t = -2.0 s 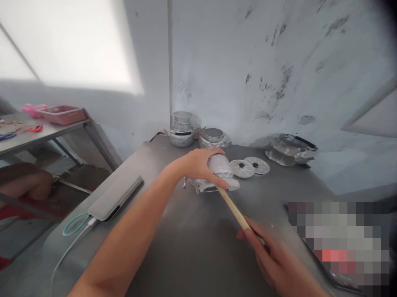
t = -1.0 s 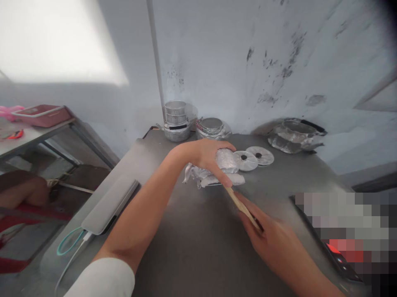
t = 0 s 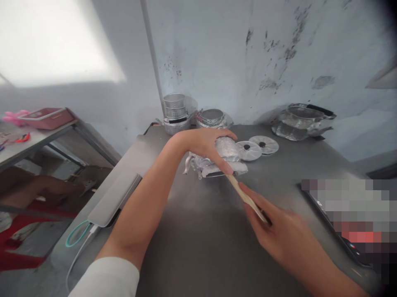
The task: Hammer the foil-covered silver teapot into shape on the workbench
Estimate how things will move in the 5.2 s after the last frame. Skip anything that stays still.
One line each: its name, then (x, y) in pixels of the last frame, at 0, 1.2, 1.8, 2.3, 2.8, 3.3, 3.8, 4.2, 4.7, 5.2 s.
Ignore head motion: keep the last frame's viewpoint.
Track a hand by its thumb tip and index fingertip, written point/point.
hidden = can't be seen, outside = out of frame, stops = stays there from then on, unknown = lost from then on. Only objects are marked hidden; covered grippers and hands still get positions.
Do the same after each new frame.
left hand: (223, 167)/(239, 140) (227, 168)/(239, 139) (228, 169)/(240, 139) (231, 168)/(240, 139) (232, 170)/(243, 140) (227, 168)/(241, 140) (227, 169)/(241, 140) (231, 168)/(241, 139) (233, 171)/(240, 138) (233, 172)/(239, 139)
right hand: (249, 208)/(240, 185) (247, 207)/(237, 186) (249, 207)/(240, 185) (251, 209)/(243, 189) (252, 213)/(240, 192) (248, 211)/(236, 190) (249, 211)/(236, 192) (249, 215)/(238, 196) (252, 211)/(241, 193) (253, 214)/(242, 194)

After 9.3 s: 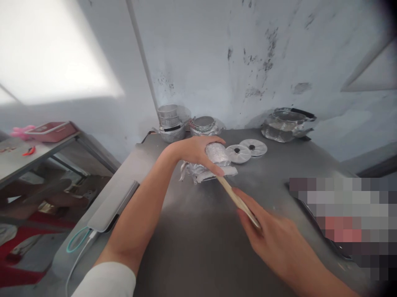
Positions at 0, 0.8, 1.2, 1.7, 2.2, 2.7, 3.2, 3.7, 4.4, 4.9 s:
foil-covered silver teapot: (212, 163) (211, 163) (210, 163) (203, 160) (198, 158) (196, 160) (196, 162) (192, 156) (190, 152) (188, 150)
wooden-handled hammer: (237, 200) (237, 200) (236, 201) (234, 196) (235, 192) (231, 194) (230, 196) (227, 195) (230, 188) (231, 187)
left hand: (218, 172)/(227, 143) (217, 174)/(227, 144) (215, 174)/(227, 144) (201, 167)/(217, 141) (192, 167)/(208, 139) (189, 172)/(209, 140) (186, 176)/(209, 142) (182, 167)/(199, 128) (187, 158)/(195, 127) (188, 153)/(192, 130)
right hand: (242, 212)/(232, 192) (240, 210)/(230, 189) (238, 209)/(229, 189) (242, 208)/(235, 197) (242, 206)/(242, 208) (238, 207)/(242, 217) (237, 209)/(244, 223) (238, 211)/(240, 218) (242, 210)/(242, 214) (243, 208)/(241, 212)

